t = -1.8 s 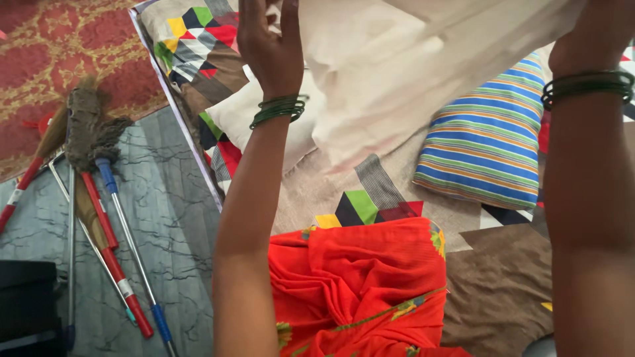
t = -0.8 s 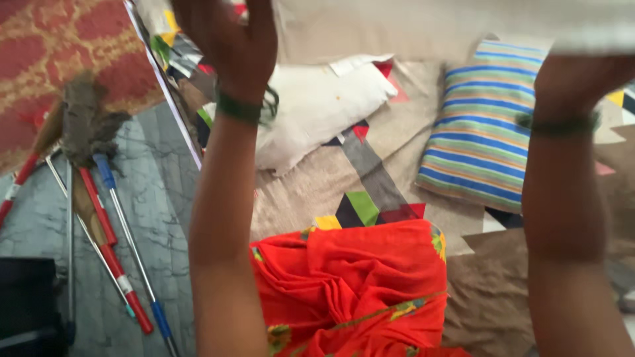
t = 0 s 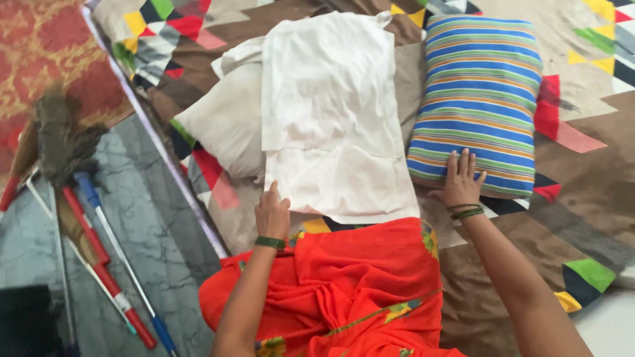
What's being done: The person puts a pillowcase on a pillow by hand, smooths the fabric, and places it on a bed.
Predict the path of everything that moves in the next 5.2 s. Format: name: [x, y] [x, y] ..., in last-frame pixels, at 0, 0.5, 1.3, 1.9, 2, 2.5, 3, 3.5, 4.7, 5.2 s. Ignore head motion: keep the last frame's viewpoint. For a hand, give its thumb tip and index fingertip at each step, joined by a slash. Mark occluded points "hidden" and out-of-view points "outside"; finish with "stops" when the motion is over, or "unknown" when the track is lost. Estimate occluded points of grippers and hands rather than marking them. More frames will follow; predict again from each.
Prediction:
white pillowcase: [335, 119] [338, 124] [321, 133] [321, 133] [321, 133] [317, 114] [332, 102] [324, 93] [330, 158] [331, 165]
blue striped pillow: [478, 104] [495, 84] [415, 239] [421, 227] [418, 228] [406, 218] [362, 238] [374, 218] [436, 286] [442, 288]
left hand: [288, 209]/[287, 205] [305, 211]/[300, 206] [371, 221]/[367, 208] [412, 227]/[391, 206] [411, 226]/[392, 203] [326, 177]/[328, 158] [291, 138]/[300, 132] [280, 149]/[298, 132] [333, 207]/[347, 176] [357, 208]/[368, 172]
right hand: [437, 187]/[453, 152] [501, 124]/[517, 113] [427, 173]/[446, 157] [404, 183]/[425, 167] [406, 184]/[425, 171] [424, 189]/[426, 181] [400, 248]/[407, 242] [403, 194]/[403, 193] [397, 196]/[405, 191] [352, 229]/[344, 196]

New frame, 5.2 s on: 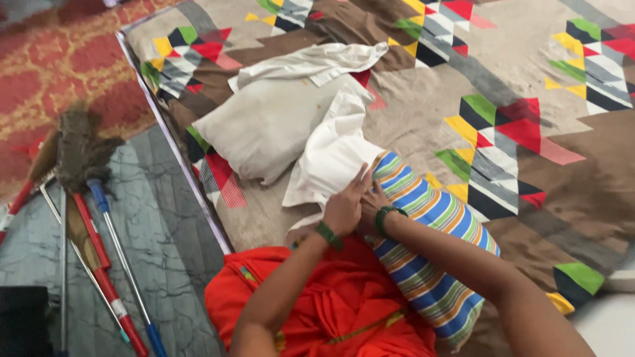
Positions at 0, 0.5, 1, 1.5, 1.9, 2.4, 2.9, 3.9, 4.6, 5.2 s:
white pillowcase: [332, 154] [329, 174] [320, 184] [318, 182] [311, 179] [313, 178] [308, 175] [360, 125] [372, 127] [372, 128]
blue striped pillow: [427, 238] [418, 236] [420, 242] [417, 238] [416, 247] [412, 250] [422, 264] [404, 244] [392, 241] [376, 235]
left hand: [355, 202]/[365, 168] [350, 222]/[365, 190] [374, 191]/[363, 174] [358, 184]/[359, 181] [358, 161]/[356, 163] [359, 167]/[357, 166] [373, 154]/[368, 159] [355, 184]/[331, 154] [363, 188]/[365, 184] [339, 192]/[330, 186]
right hand: [350, 224]/[343, 195] [354, 208]/[342, 189] [403, 186]/[405, 167] [393, 192]/[406, 169] [364, 246]/[371, 198] [366, 217]/[377, 200] [367, 235]/[365, 232] [430, 172]/[432, 170] [433, 172]/[433, 174] [412, 175]/[414, 171]

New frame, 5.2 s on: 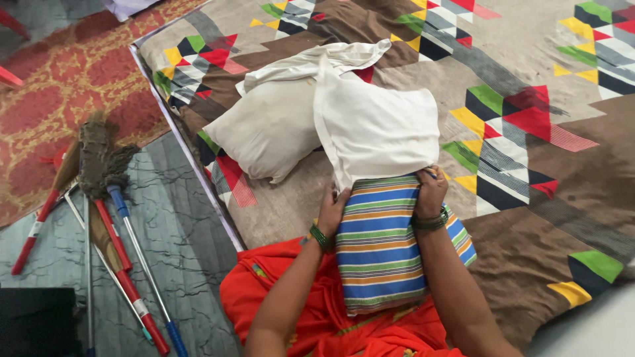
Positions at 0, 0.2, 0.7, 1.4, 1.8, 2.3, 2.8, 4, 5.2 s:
white pillowcase: [377, 124] [378, 127] [387, 110] [342, 133] [366, 130] [407, 127] [408, 147] [415, 152] [344, 183]
blue striped pillow: [385, 228] [386, 230] [405, 219] [378, 205] [401, 214] [412, 219] [416, 247] [406, 240] [387, 266]
left hand: [347, 188]/[338, 183] [343, 202]/[351, 203] [372, 202]/[376, 201] [394, 171]/[399, 167] [362, 173]/[353, 156] [379, 153]/[376, 153] [437, 199]/[438, 176] [373, 180]/[368, 165] [347, 233]/[344, 220]
right hand: [419, 169]/[421, 165] [426, 168]/[425, 165] [448, 163]/[439, 155] [468, 134]/[458, 127] [404, 184]/[404, 170] [412, 199]/[416, 191] [424, 177]/[416, 169] [404, 198]/[405, 174] [360, 198]/[355, 191]

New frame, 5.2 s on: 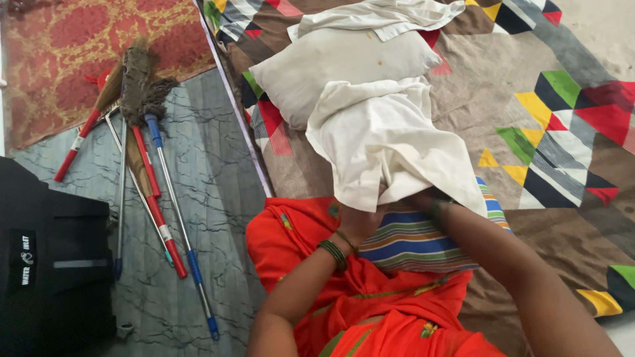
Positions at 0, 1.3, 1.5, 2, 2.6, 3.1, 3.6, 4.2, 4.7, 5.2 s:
white pillowcase: [387, 149] [332, 105] [335, 102] [339, 103] [356, 106] [344, 122] [315, 137] [316, 130] [311, 138] [373, 127]
blue striped pillow: [417, 238] [396, 200] [398, 202] [411, 209] [404, 207] [412, 234] [406, 229] [408, 224] [403, 228] [390, 226]
left hand: [385, 198]/[385, 184] [374, 160]/[369, 143] [366, 154]/[363, 149] [382, 165]/[377, 161] [339, 174]/[345, 158] [372, 210]/[372, 206] [389, 173]/[389, 163] [413, 149]/[409, 150] [414, 151]/[414, 152] [482, 226]/[499, 217]
right hand: [397, 169]/[393, 161] [458, 173]/[452, 161] [447, 155]/[438, 141] [359, 169]/[354, 166] [389, 147]/[392, 131] [382, 161]/[379, 149] [375, 175]/[371, 166] [388, 143]/[387, 151] [380, 164]/[377, 169] [398, 127]/[395, 127]

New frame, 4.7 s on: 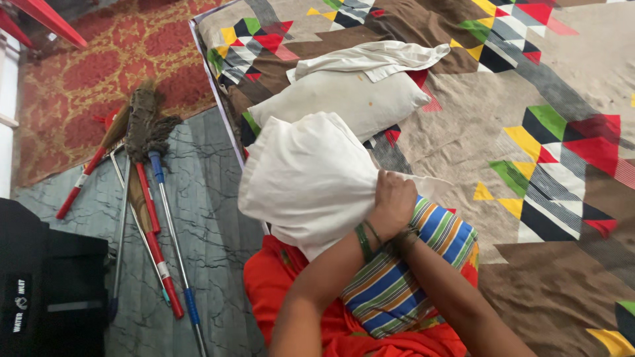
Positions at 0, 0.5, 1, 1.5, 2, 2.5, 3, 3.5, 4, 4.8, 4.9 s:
white pillowcase: [308, 178] [366, 169] [388, 158] [390, 154] [395, 162] [336, 163] [324, 140] [301, 139] [300, 143] [356, 243] [360, 239]
blue striped pillow: [402, 268] [389, 266] [425, 247] [431, 244] [434, 247] [390, 255] [395, 228] [375, 136] [379, 140] [406, 203] [406, 204]
left hand: [408, 191]/[408, 192] [478, 270]/[493, 261] [371, 226]/[368, 212] [382, 199]/[381, 197] [391, 237]/[396, 230] [333, 206]/[338, 202] [325, 146]/[333, 139] [332, 178]/[313, 169] [343, 207]/[343, 196] [327, 153]/[325, 140] [327, 152]/[325, 144]
right hand: [376, 202]/[373, 206] [392, 166]/[389, 166] [391, 176]/[390, 170] [370, 194]/[370, 185] [386, 187]/[388, 173] [362, 222]/[351, 204] [405, 284]/[381, 246] [408, 89]/[404, 82] [402, 91]/[396, 82] [367, 166]/[352, 143] [361, 173]/[344, 149]

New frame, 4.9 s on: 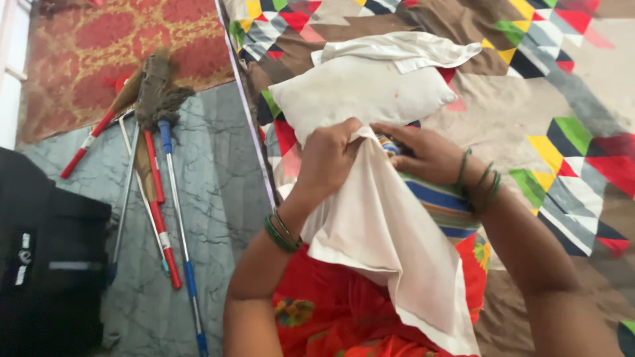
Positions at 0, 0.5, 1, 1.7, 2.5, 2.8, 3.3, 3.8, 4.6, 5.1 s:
white pillowcase: [387, 228] [384, 227] [368, 205] [379, 279] [383, 248] [368, 207] [350, 209] [358, 151] [363, 145] [560, 197]
blue striped pillow: [437, 198] [455, 219] [439, 160] [402, 200] hidden hidden hidden hidden hidden hidden
left hand: [363, 137]/[362, 128] [382, 140]/[377, 144] [330, 123]/[341, 130] [295, 204]/[331, 186] [387, 214]/[404, 200] [339, 156]/[352, 147] [272, 216]/[283, 210] [304, 145]/[287, 140] [353, 184]/[343, 175] [499, 200]/[490, 182]
right hand: [393, 162]/[377, 136] [392, 199]/[387, 201] [428, 212]/[435, 197] [466, 249]/[444, 242] [417, 135]/[414, 136] [424, 190]/[419, 190] [402, 183]/[392, 181] [423, 108]/[452, 82] [424, 177]/[427, 169] outside

